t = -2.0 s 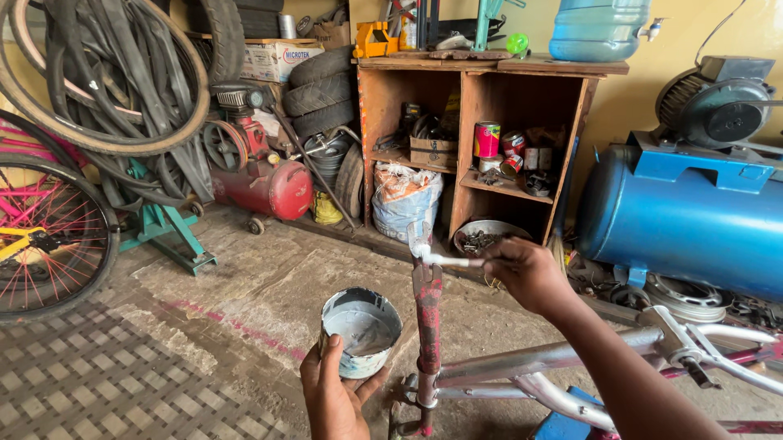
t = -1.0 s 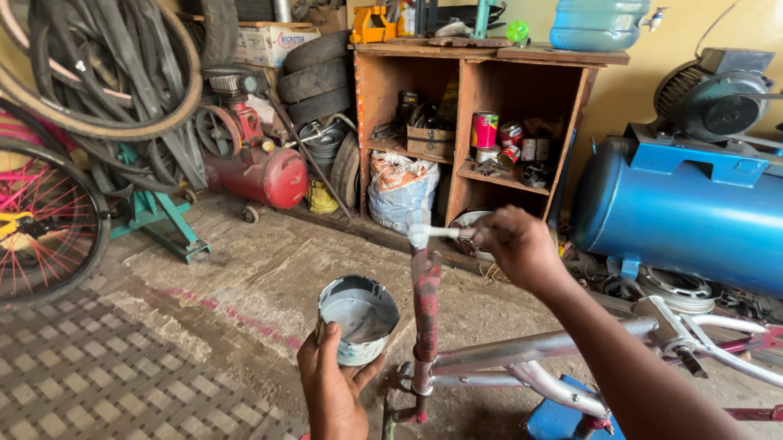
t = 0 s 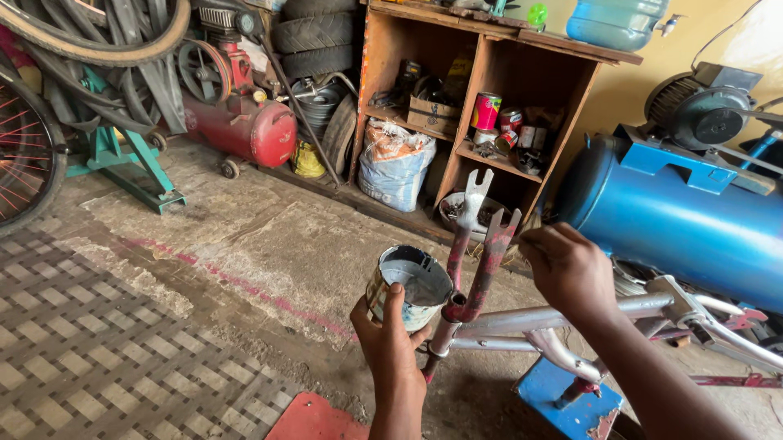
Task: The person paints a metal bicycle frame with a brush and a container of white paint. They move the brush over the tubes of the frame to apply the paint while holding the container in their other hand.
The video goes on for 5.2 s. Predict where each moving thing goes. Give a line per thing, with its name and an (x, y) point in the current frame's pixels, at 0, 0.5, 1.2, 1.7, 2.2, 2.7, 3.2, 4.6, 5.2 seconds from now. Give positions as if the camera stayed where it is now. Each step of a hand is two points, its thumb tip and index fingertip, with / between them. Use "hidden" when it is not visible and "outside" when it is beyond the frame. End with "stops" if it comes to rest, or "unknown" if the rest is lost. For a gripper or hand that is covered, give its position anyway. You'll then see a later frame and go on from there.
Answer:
round paint container: (410, 287) (405, 289) (401, 291) (396, 293) (395, 293) (397, 292) (399, 289) (397, 304) (408, 299)
white toothbrush used as a paintbrush: (511, 240) (506, 258) (499, 269) (501, 273) (497, 281) (504, 269) (537, 235) (490, 303) (513, 234)
left hand: (395, 287)/(376, 293) (390, 286)/(370, 299) (386, 286)/(364, 298) (381, 292)/(361, 299) (380, 288)/(359, 300) (382, 287)/(362, 298) (379, 286)/(363, 295) (378, 309)/(350, 302) (366, 299)/(373, 296)
right hand: (523, 243)/(524, 241) (516, 265)/(520, 261) (505, 278)/(510, 275) (509, 278)/(510, 273) (508, 282)/(514, 285) (508, 259)/(517, 264) (555, 244)/(556, 239) (518, 312)/(515, 296) (541, 259)/(535, 244)

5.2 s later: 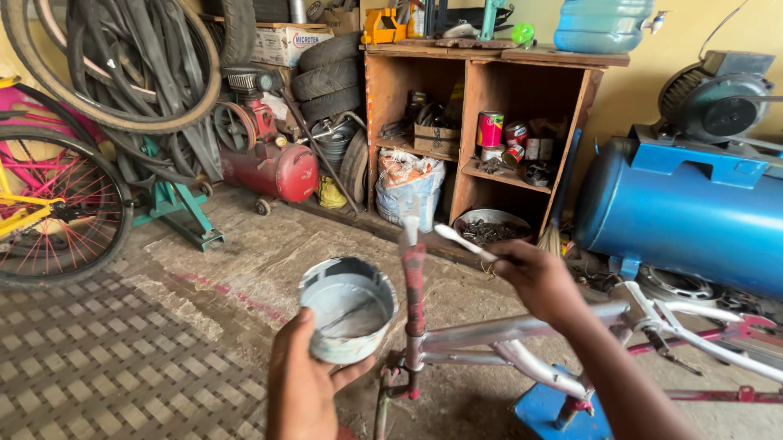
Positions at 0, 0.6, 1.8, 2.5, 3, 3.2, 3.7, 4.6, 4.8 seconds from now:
round paint container: (347, 309) (344, 308) (338, 297) (340, 293) (346, 291) (350, 289) (357, 284) stops
white toothbrush used as a paintbrush: (470, 246) (436, 225) (433, 246) (454, 210) (440, 248) (442, 281) (439, 307) (432, 312) (437, 303)
left hand: (301, 310)/(321, 307) (303, 302)/(334, 302) (303, 294)/(322, 292) (303, 292)/(313, 295) (310, 290)/(322, 291) (316, 293)/(322, 290) (324, 288)/(336, 283) stops
right hand: (496, 268)/(493, 254) (456, 210)/(444, 210) (438, 258)/(433, 233) (478, 213)/(467, 204) (462, 245)/(449, 239) (469, 266)/(448, 267) (444, 306)/(443, 279) (441, 315)/(436, 298) (449, 314)/(440, 298)

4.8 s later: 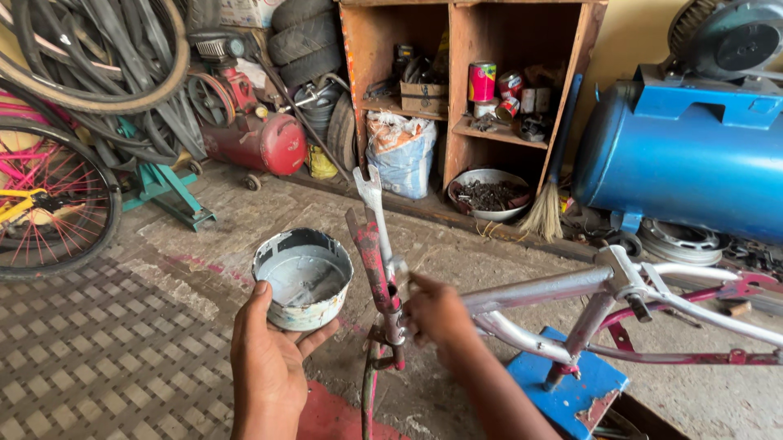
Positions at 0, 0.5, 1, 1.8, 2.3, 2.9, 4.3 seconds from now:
white toothbrush used as a paintbrush: (405, 285) (409, 290) (420, 268) (413, 296) (407, 303) (417, 305) (407, 315)
right hand: (417, 296)/(410, 278) (413, 293)/(410, 272) (439, 284)/(430, 269) (431, 302)/(421, 297) (425, 305)/(415, 298) (439, 320)/(427, 301) (408, 336)/(414, 308)

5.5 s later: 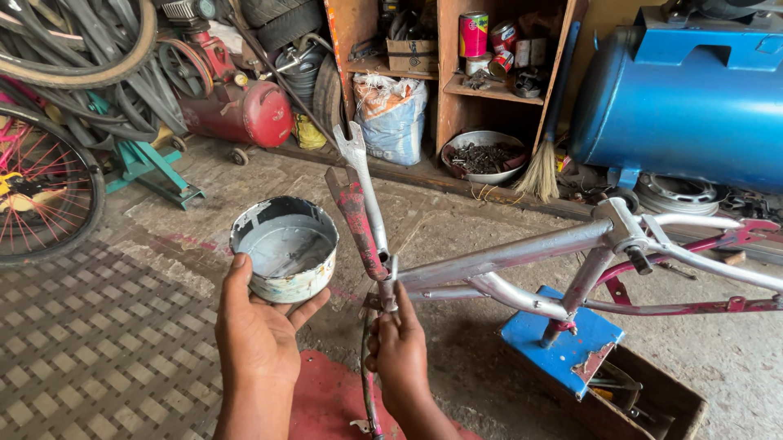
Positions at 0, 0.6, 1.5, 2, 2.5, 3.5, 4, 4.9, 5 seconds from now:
round paint container: (285, 248) (284, 250) (286, 281) (283, 285) (323, 291) stops
white toothbrush used as a paintbrush: (394, 284) (393, 296) (346, 300) (369, 249) (416, 201) (375, 177) (376, 199) (379, 170) (370, 184)
left hand: (237, 260)/(262, 247) (236, 260)/(262, 248) (258, 297)/(246, 275) (239, 301)/(246, 286) (281, 286)/(298, 285) (285, 287)/(297, 292) stops
right hand: (385, 319)/(400, 285) (390, 325)/(400, 292) (365, 315)/(349, 285) (409, 274)/(389, 244) (440, 223)/(438, 209) (404, 178)/(396, 164) (404, 199)/(401, 191) (404, 177)/(396, 166) (401, 180)/(393, 166)

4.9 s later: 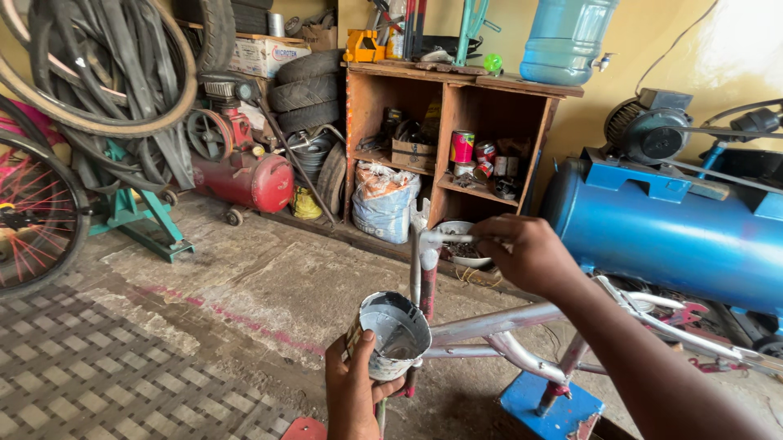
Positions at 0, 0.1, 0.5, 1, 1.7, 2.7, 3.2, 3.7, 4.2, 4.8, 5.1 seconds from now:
round paint container: (390, 335) (391, 335) (390, 336) (392, 337) (389, 334) (378, 330) (370, 333) (376, 341) (370, 338) (357, 333) (358, 334)
white toothbrush used as a paintbrush: (456, 238) (449, 248) (457, 259) (467, 230) (463, 265) (465, 293) (449, 325) (415, 338) (436, 332) (462, 321) (455, 334)
left hand: (368, 326)/(357, 335) (368, 327)/(357, 334) (369, 328)/(359, 333) (369, 328)/(356, 336) (366, 323)/(361, 331) (352, 331)/(348, 331) (344, 332)/(343, 331) (363, 344)/(343, 333) (354, 342)/(335, 338) (336, 337)/(325, 337) (338, 338)/(326, 336)
right hand: (477, 246)/(469, 237) (475, 247)/(467, 237) (480, 257)/(472, 250) (488, 241)/(481, 230) (482, 266)/(479, 263) (473, 295)/(464, 292) (464, 326)/(458, 323) (438, 345)/(430, 336) (453, 340)/(446, 330) (481, 327)/(475, 316) (475, 336)/(469, 328)

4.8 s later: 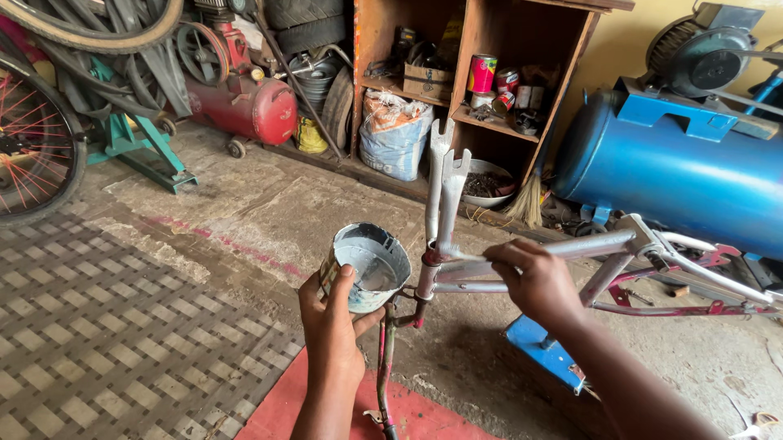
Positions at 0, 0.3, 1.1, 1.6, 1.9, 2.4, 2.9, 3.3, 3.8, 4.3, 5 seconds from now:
round paint container: (366, 266) (367, 268) (356, 271) (355, 268) (354, 272) (354, 269) (378, 282) (385, 277) (406, 262) (373, 291) (350, 302)
white toothbrush used as a paintbrush: (475, 258) (466, 271) (448, 281) (446, 286) (431, 277) (437, 280) (415, 279) (440, 284) (478, 243) (452, 239) (440, 252)
left hand: (344, 269)/(332, 270) (346, 270)/(333, 269) (338, 270)/(326, 276) (338, 269)/(326, 271) (336, 271)/(324, 273) (337, 269)/(322, 272) (363, 282)/(344, 275) (369, 278)/(348, 270) (380, 260)/(383, 256) (348, 299)/(345, 289) (327, 306)/(328, 299)
right hand: (494, 264)/(488, 253) (486, 274)/(480, 265) (460, 297)/(457, 282) (455, 307)/(459, 294) (428, 294)/(437, 292) (433, 302)/(443, 303) (442, 295)/(439, 282) (468, 292)/(465, 284) (482, 268)/(472, 256) (454, 250)/(449, 230) (444, 251)/(445, 230)

